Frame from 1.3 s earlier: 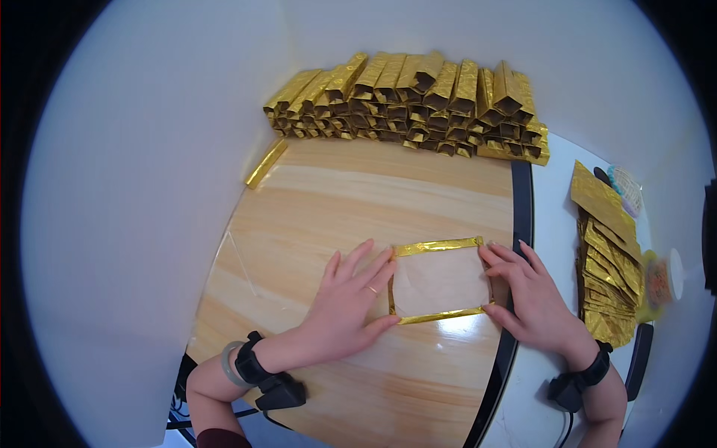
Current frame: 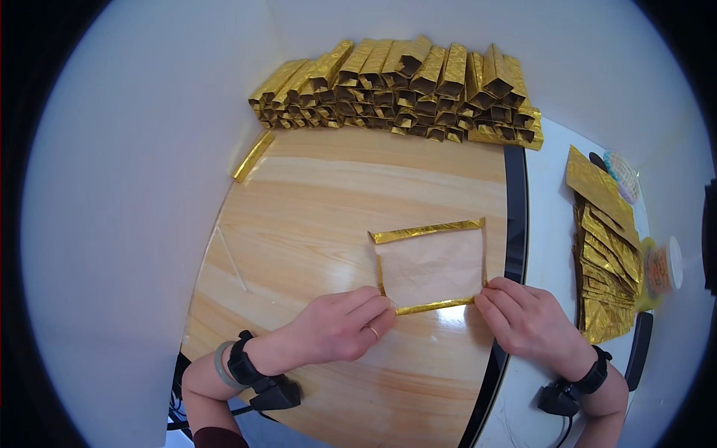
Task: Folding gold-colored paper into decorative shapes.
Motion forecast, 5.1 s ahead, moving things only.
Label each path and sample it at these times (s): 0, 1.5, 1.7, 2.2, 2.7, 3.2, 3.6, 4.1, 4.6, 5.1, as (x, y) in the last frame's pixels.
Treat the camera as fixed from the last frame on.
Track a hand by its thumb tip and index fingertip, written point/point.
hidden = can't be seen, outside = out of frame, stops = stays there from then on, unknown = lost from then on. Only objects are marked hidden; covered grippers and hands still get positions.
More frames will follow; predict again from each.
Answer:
gold foil paper sheet with folded edges: (431, 267) (430, 306) (432, 305) (430, 302) (426, 303) (429, 303) (438, 301) (433, 303) (435, 293) (436, 288)
left hand: (382, 318)/(383, 317) (389, 354)/(393, 345) (390, 349)/(392, 341) (389, 342)/(373, 342) (380, 341)/(385, 331) (380, 339)/(393, 328) (383, 348)/(395, 336) (384, 349)/(394, 338) (381, 319)/(375, 313) (376, 287)/(377, 276)
right hand: (499, 315)/(488, 294) (495, 322)/(496, 313) (495, 322)/(496, 310) (485, 322)/(485, 309) (479, 323)/(479, 308) (480, 324)/(476, 305) (492, 326)/(502, 316) (492, 326)/(502, 311) (489, 298)/(490, 277) (487, 271)/(492, 268)

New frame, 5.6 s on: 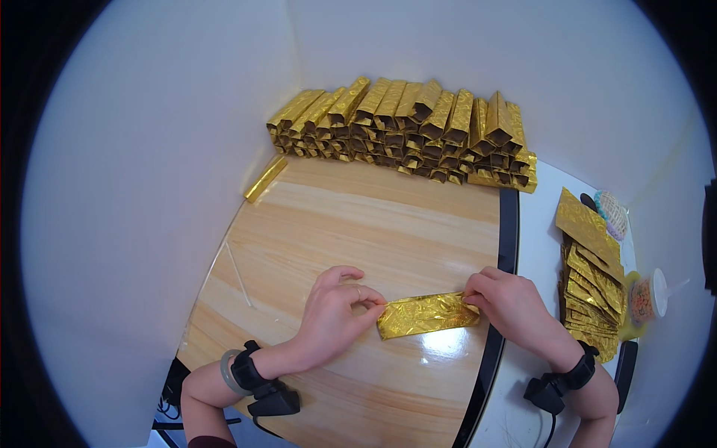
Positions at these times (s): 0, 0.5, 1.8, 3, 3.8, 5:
gold foil paper sheet with folded edges: (428, 315) (428, 314) (438, 328) (442, 329) (438, 340) (440, 336)
left hand: (375, 308)/(376, 302) (378, 311)/(380, 300) (384, 338)/(377, 311) (379, 334)/(387, 321) (374, 343)/(377, 316) (370, 347)/(375, 341)
right hand: (472, 300)/(473, 296) (470, 300)/(476, 291) (496, 320)/(495, 312) (499, 321)/(500, 310) (502, 327)/(512, 317) (503, 338)/(511, 330)

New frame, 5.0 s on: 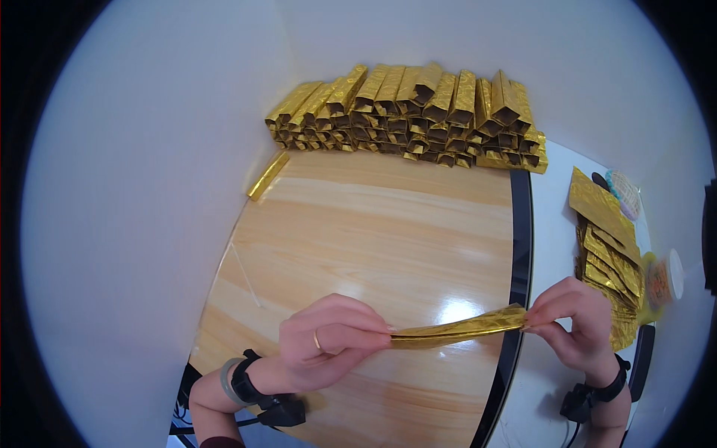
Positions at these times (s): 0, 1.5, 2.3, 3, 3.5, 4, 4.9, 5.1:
gold foil paper sheet with folded edges: (457, 329) (448, 331) (440, 335) (448, 331) (444, 330) (442, 336) (445, 342) (444, 342)
left hand: (383, 344)/(389, 339) (380, 335)/(404, 324) (377, 375)/(405, 362) (395, 359)/(436, 349) (406, 372)/(445, 358) (436, 416)/(480, 364) (445, 429)/(478, 365) (446, 429)/(480, 364)
right hand: (522, 328)/(531, 320) (508, 315)/(511, 309) (502, 341)/(482, 329) (490, 345)/(477, 330) (494, 350)/(484, 332) (506, 350)/(492, 338) (469, 347)/(473, 326) (470, 341)/(473, 324)

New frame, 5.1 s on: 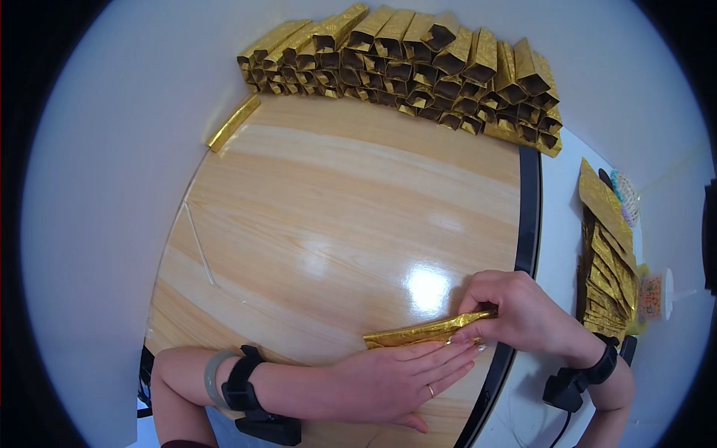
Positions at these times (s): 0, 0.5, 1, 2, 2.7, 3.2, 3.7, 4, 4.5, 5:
gold foil paper sheet with folded edges: (430, 334) (431, 335) (428, 330) (427, 330) (430, 320) (430, 305) stops
left hand: (427, 429)/(468, 361) (424, 429)/(468, 364) (419, 429)/(465, 364) (396, 353)/(431, 305) (387, 377)/(436, 334) (376, 327)/(404, 321) (384, 327)/(393, 319) (382, 327)/(401, 322) (373, 324)/(413, 320) (378, 324)/(422, 317)
right hand: (461, 337)/(465, 318) (459, 308)/(461, 305) (476, 387)/(475, 307) (451, 404)/(463, 308) (451, 407)/(455, 309) (464, 355)/(468, 300) (493, 337)/(479, 321) (493, 336)/(484, 325) (492, 335)/(491, 326) (488, 328)/(477, 311)

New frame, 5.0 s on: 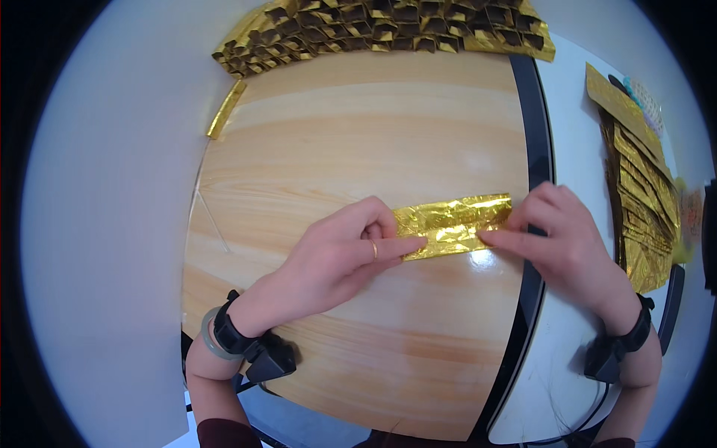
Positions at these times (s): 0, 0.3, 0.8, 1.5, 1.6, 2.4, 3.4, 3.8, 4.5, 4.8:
gold foil paper sheet with folded edges: (445, 228) (444, 225) (442, 226) (442, 220) (442, 219) (438, 222) (426, 224) (435, 218) (432, 221) (427, 222)
left hand: (389, 263)/(431, 245) (394, 261)/(422, 252) (385, 254)/(429, 240) (395, 261)/(437, 235) (397, 263)/(439, 238) (394, 258)/(412, 186) (392, 258)/(389, 178) stops
right hand: (514, 253)/(495, 233) (510, 267)/(481, 243) (506, 275)/(481, 239) (488, 287)/(478, 228) (485, 291)/(478, 229) (408, 342)/(424, 218) (443, 316)/(459, 195) (391, 339)/(408, 216) (402, 340)/(411, 215) (455, 317)/(470, 194)

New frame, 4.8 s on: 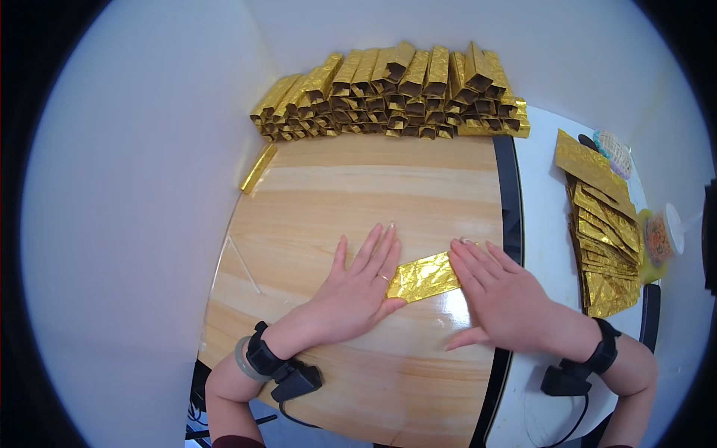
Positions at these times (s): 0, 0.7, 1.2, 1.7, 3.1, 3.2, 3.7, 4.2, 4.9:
gold foil paper sheet with folded edges: (426, 277) (432, 274) (431, 275) (435, 274) (439, 277) (435, 281) (438, 286) (435, 300) (441, 298)
left hand: (400, 302)/(396, 242) (400, 302)/(382, 237) (400, 302)/(406, 240) (453, 253)/(446, 198) (415, 310)/(422, 267) (412, 306)/(416, 282) (397, 276)/(392, 275) (410, 340)/(395, 335) (411, 339)/(411, 325)
right hand: (449, 348)/(459, 254) (408, 356)/(421, 260) (454, 337)/(465, 246) (454, 335)/(465, 244) (484, 287)/(475, 249) (485, 281)/(475, 256) (487, 301)/(491, 287) (486, 304)/(485, 299) (500, 299)/(498, 291)

